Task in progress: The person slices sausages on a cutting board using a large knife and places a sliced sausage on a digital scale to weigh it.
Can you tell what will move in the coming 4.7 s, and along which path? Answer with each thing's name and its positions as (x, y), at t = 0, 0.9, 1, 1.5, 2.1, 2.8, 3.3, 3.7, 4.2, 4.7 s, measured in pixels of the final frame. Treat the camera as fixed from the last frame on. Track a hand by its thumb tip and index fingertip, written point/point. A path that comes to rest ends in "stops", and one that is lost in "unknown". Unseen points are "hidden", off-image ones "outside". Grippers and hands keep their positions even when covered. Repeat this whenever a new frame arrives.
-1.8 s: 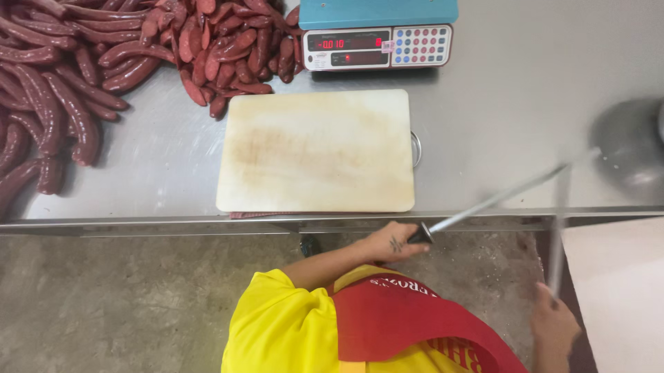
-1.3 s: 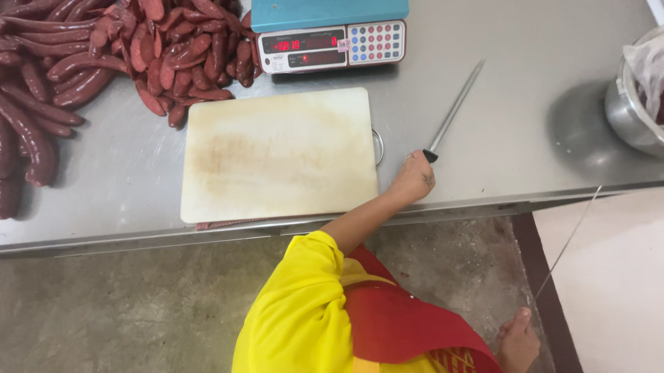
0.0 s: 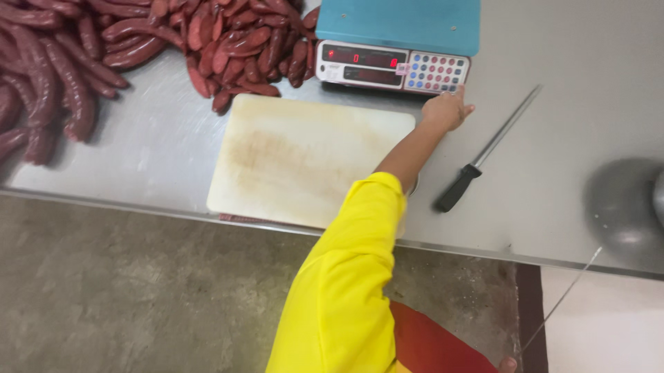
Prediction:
large kitchen knife: (555, 309) (340, 164) (327, 154) (365, 133) (346, 188) (318, 206) (345, 230) (280, 179) (344, 243) (314, 208)
long dark red sausage: (76, 91) (76, 91) outside (72, 48) (263, 153) (263, 164) (261, 166) (257, 165) (255, 161) (262, 161)
left hand: (469, 107)/(458, 91) (117, 123)/(118, 114) (87, 129)/(58, 116) (171, 134)/(163, 134) (289, 188)/(295, 176) (305, 199)/(300, 192) (305, 202)/(298, 196) (302, 200)/(297, 192) (292, 195)/(285, 186) (288, 196)/(281, 187)
right hand: (496, 319)/(486, 335) (354, 227)/(352, 240) (338, 218)/(336, 227) (354, 199)/(343, 210) (370, 229)/(375, 246) (353, 225)/(370, 240) (385, 262)/(398, 265) (319, 209)/(334, 222) (377, 272)/(395, 280) (352, 239)/(363, 246)

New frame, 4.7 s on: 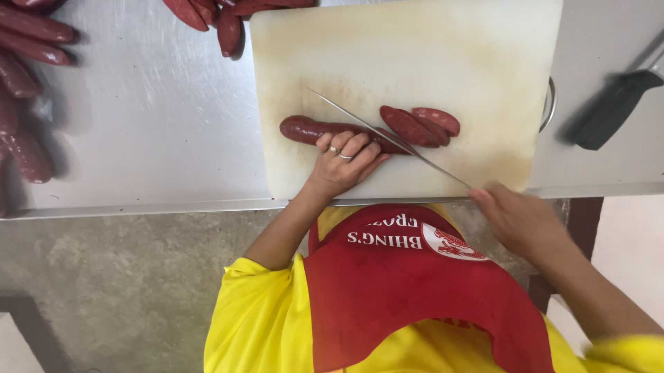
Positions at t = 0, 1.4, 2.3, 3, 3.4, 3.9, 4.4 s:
large kitchen knife: (410, 150) (400, 151) (431, 182) (421, 182) (322, 104) (411, 176) (352, 130)
long dark red sausage: (365, 135) (388, 129) (397, 124) (409, 124) (415, 119) (411, 117) (388, 115)
left hand: (386, 152)/(378, 146) (369, 153)/(365, 149) (355, 152)/(357, 145) (357, 151)/(356, 142) (356, 149)/(356, 142) (350, 146)/(348, 136) (326, 137)/(320, 128)
right hand: (479, 198)/(486, 197) (470, 203)/(480, 198) (487, 233)/(499, 225) (477, 234)/(495, 231) (385, 154)/(404, 160) (467, 224)/(483, 225) (404, 159)/(415, 174)

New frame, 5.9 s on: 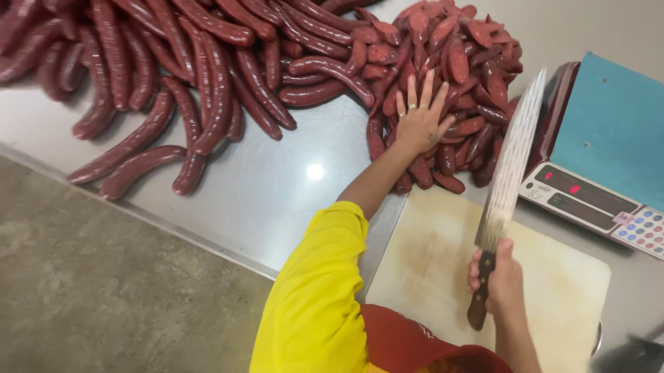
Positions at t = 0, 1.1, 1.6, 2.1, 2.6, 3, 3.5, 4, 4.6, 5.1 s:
large kitchen knife: (506, 186) (529, 293) (505, 288) (494, 335) (418, 246) (482, 338) (465, 311) (415, 242) (408, 240) (454, 299)
slender dark red sausage: (334, 69) (325, 106) (441, 282) (426, 259) (425, 264) (425, 262) (434, 264) (438, 264) (442, 265) (453, 267)
left hand: (455, 123)/(446, 81) (326, 81)/(297, 78) (462, 309)/(470, 289) (444, 286)/(448, 280) (446, 291)/(448, 286) (446, 288)/(448, 282) (441, 285)/(444, 279) (437, 284)/(442, 278) (433, 281)/(438, 274) (427, 273)/(429, 265)
right hand: (509, 241)/(476, 260) (527, 363)/(497, 368) (540, 367)/outside outside (471, 305)/(478, 313) outside outside (466, 307)/(468, 305) (455, 296)/(468, 309) (503, 361)/(514, 365)

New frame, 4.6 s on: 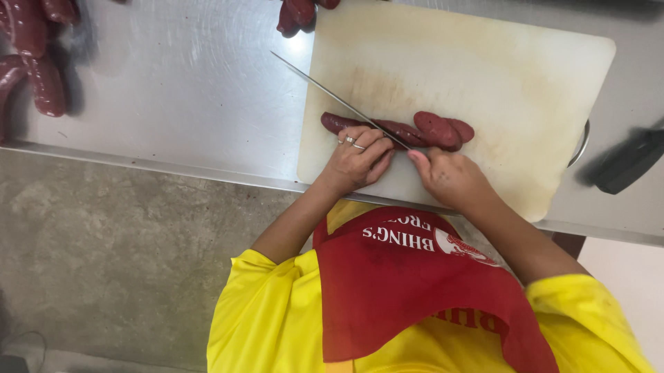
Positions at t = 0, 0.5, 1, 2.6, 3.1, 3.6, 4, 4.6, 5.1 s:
large kitchen knife: (355, 111) (423, 163) (424, 172) (419, 77) (480, 73) (507, 102) (436, 136) (418, 161) (448, 201)
slender dark red sausage: (394, 132) (407, 129) (416, 129) outside hidden hidden hidden hidden hidden
thick dark red sausage: hidden hidden hidden hidden outside (315, 57) (393, 148) (376, 143) (376, 139)
left hand: (389, 153)/(391, 144) (380, 146)/(377, 136) (366, 146)/(366, 135) outside outside (302, 72)/(298, 74) (410, 170)/(407, 145) (405, 167)/(403, 163) (409, 164)/(406, 161)
right hand: (421, 160)/(439, 169) (481, 212)/(493, 212) (484, 221)/(494, 221) (453, 93)/(434, 139) (494, 129)/(464, 153) (501, 188)/(479, 195) (488, 206)/(484, 217) (476, 206)/(484, 213) (506, 250)/(514, 254)

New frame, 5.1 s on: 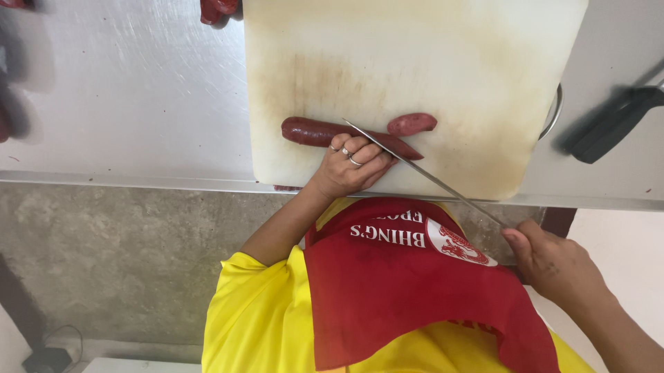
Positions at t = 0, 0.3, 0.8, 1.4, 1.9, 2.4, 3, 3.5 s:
large kitchen knife: (441, 184) (344, 112) (396, 147) (424, 172) (415, 178) (339, 124) (314, 112) (365, 149)
thick dark red sausage: (353, 137) (357, 135) (364, 135) (380, 134) (396, 134) (398, 131) stops
left hand: (392, 156)/(389, 154) (386, 157)/(386, 154) (383, 153)/(379, 148) (378, 152)/(375, 146) (363, 157)/(364, 150) (359, 159)/(362, 152) (354, 156)/(357, 150) (349, 150)/(345, 141)
right hand: (502, 231)/(512, 233) (418, 159)/(429, 162) (454, 189)/(469, 195) (480, 210)/(487, 217) (477, 224)/(485, 223) (413, 174)/(418, 169) (391, 163)/(393, 153) (426, 192)/(442, 194)

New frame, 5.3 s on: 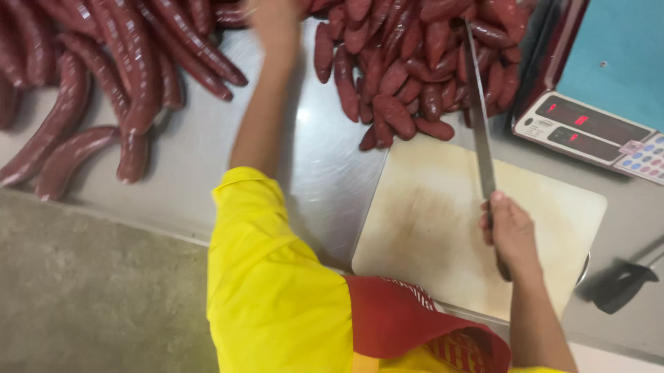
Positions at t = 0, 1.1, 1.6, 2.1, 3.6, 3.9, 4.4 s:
large kitchen knife: (481, 140) (543, 238) (490, 282) (466, 262) (446, 245) (448, 248) (407, 207)
long thin dark red sausage: hidden (436, 240) (425, 231) (416, 228) (434, 235) (440, 240) (443, 234)
left hand: (274, 16)/outside (495, 287)/(495, 260) (465, 269)/(464, 257) (458, 265)/(462, 262) (453, 261)/(454, 256) (438, 253)/(440, 247) (432, 250)/(438, 245)
right hand: (497, 189)/(481, 208) (555, 311)/(530, 312) (549, 350)/(545, 358) (520, 320)/(527, 331) (492, 300)/(502, 311) (504, 314)/(506, 314) (461, 273)/(466, 269)

